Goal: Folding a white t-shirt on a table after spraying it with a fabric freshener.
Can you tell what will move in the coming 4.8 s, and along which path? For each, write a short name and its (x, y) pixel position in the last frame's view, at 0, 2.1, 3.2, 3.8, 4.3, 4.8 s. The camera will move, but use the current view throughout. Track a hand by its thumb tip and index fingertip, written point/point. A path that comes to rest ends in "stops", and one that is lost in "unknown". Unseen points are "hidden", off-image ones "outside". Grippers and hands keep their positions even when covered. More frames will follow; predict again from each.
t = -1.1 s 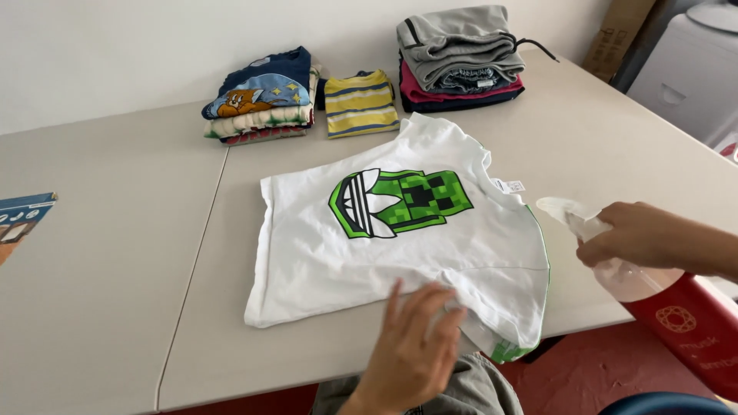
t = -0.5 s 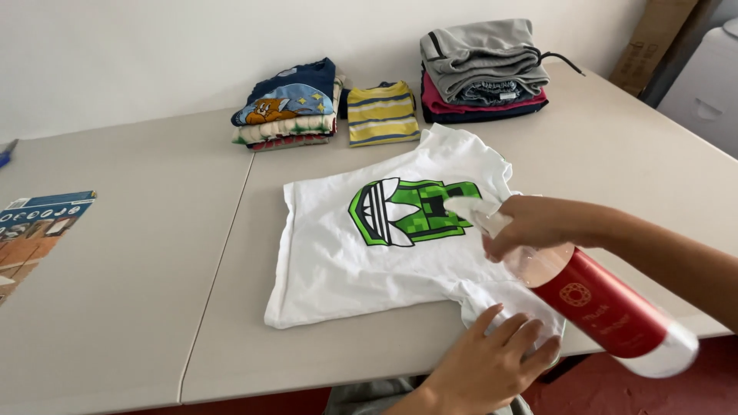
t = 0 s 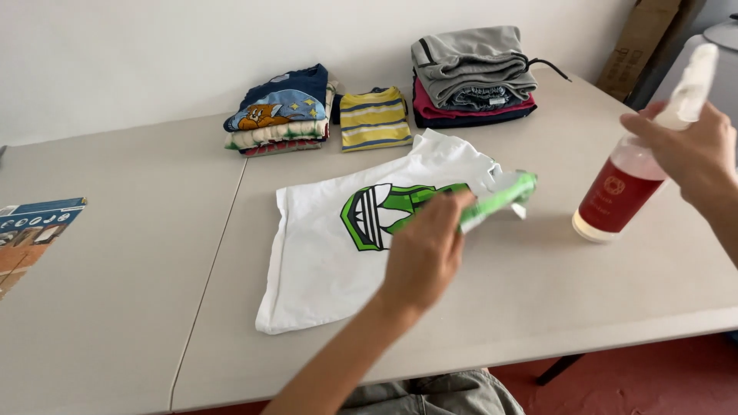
white t-shirt with green stripes: (375, 236) (434, 227) (408, 234) (412, 248) (407, 246) (414, 247)
spray bottle with red label: (632, 175) (590, 206) stops
left hand: (455, 221)/(471, 201) (247, 177)/(252, 171) (321, 246)/(292, 221) (291, 288)/(291, 294) (271, 334)/(258, 307) (306, 235)/(290, 240)
right hand: (627, 119)/(649, 121) (488, 28)/(509, 22) (517, 349)/(529, 312) (565, 346)/(576, 340) (538, 349)/(543, 326) (534, 375)/(559, 304)

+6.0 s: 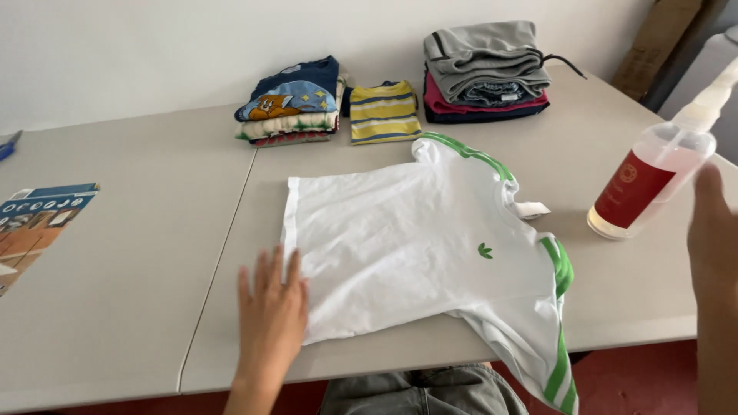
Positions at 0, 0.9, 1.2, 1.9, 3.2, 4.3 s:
spray bottle with red label: (648, 175) (585, 350) (547, 357) (497, 378) (457, 262) (617, 294)
left hand: (305, 284)/(295, 252) (283, 276)/(278, 253) (244, 280)/(251, 254) (249, 279)/(255, 253) (336, 201)/(332, 193) (392, 196)/(378, 179)
right hand: (707, 166)/(727, 196) (530, 334)/(513, 321) (496, 348)/(463, 324) (468, 382)/(462, 367) (389, 222)/(391, 219) (530, 244)/(537, 246)

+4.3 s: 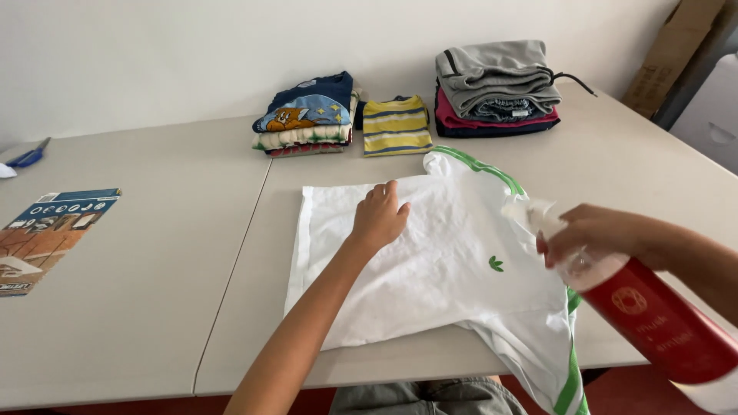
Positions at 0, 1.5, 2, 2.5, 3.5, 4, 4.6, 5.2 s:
spray bottle with red label: (634, 305) outside outside (693, 412) (561, 186) (555, 182) (560, 221) (483, 214)
left hand: (407, 205)/(393, 189) (531, 371)/(537, 365) (538, 366)/(547, 344) (508, 317)/(499, 283) (439, 165)/(425, 155) (443, 150)/(441, 148) (434, 199)/(435, 185) (310, 190)/(311, 183)
right hand: (546, 254)/(553, 257) outside/(643, 414) unknown

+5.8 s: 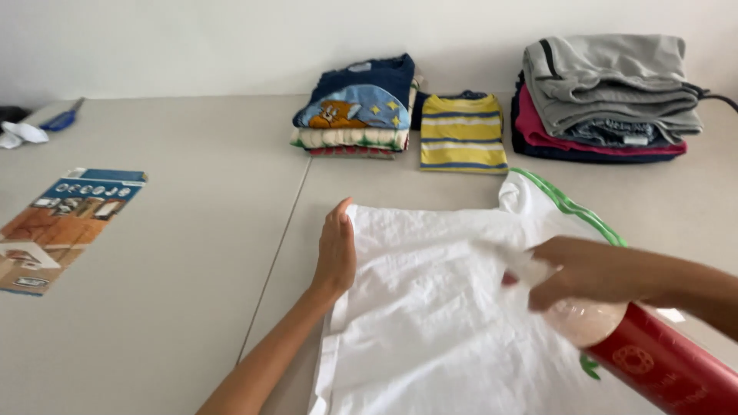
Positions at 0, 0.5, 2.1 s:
spray bottle with red label: (628, 344) (708, 386) outside
left hand: (344, 212)/(348, 197) (386, 213)/(379, 202) (342, 361)/(344, 309)
right hand: (533, 299)/(510, 293) (616, 334)/(594, 326) outside

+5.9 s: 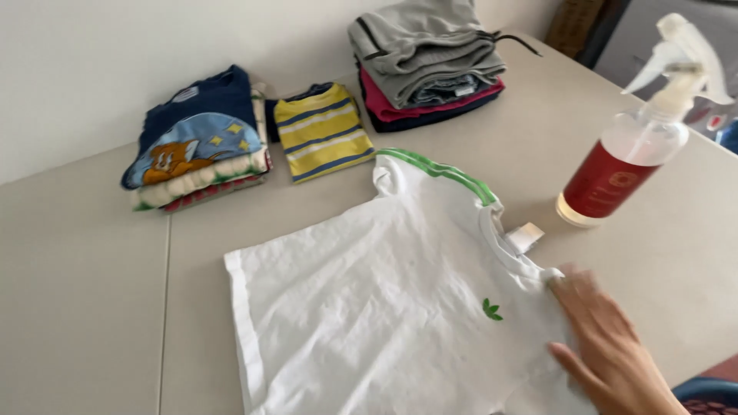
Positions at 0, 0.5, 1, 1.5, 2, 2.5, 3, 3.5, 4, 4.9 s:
white t-shirt with green stripes: (392, 317) (376, 315) (399, 347) (410, 336) (418, 350) (408, 345) (399, 329) (405, 327) stops

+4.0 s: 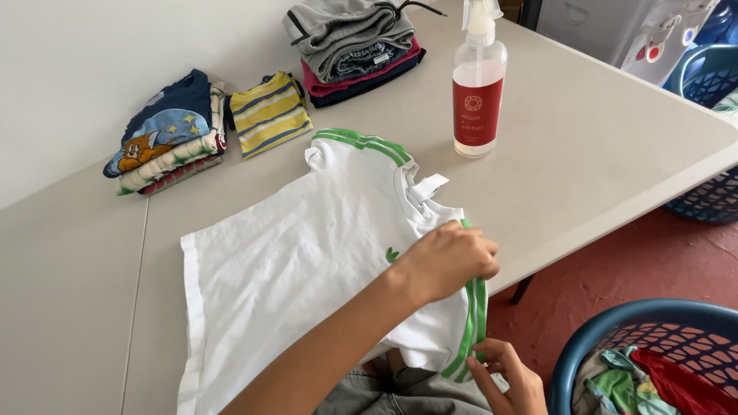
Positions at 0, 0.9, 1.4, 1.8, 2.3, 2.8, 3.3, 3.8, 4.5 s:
white t-shirt with green stripes: (323, 265) (327, 264) (329, 268) (334, 264) (333, 267) (333, 268) (333, 269) (340, 268) (346, 282)
left hand: (453, 253)/(472, 274) (456, 258)/(460, 276) (491, 261)/(501, 270) (474, 239)/(485, 246) (478, 231)/(474, 204) (478, 215)/(472, 214) (463, 215)/(476, 215) (474, 241)/(475, 228) (429, 396)/(429, 404)
right hand: (471, 361)/(475, 352) (461, 334)/(470, 344) (500, 341)/(517, 368) (506, 347)/(508, 369) (503, 346)/(521, 367) (490, 285)/(503, 277) (481, 335)/(504, 312) (492, 348)/(506, 330) (494, 346)/(512, 329)

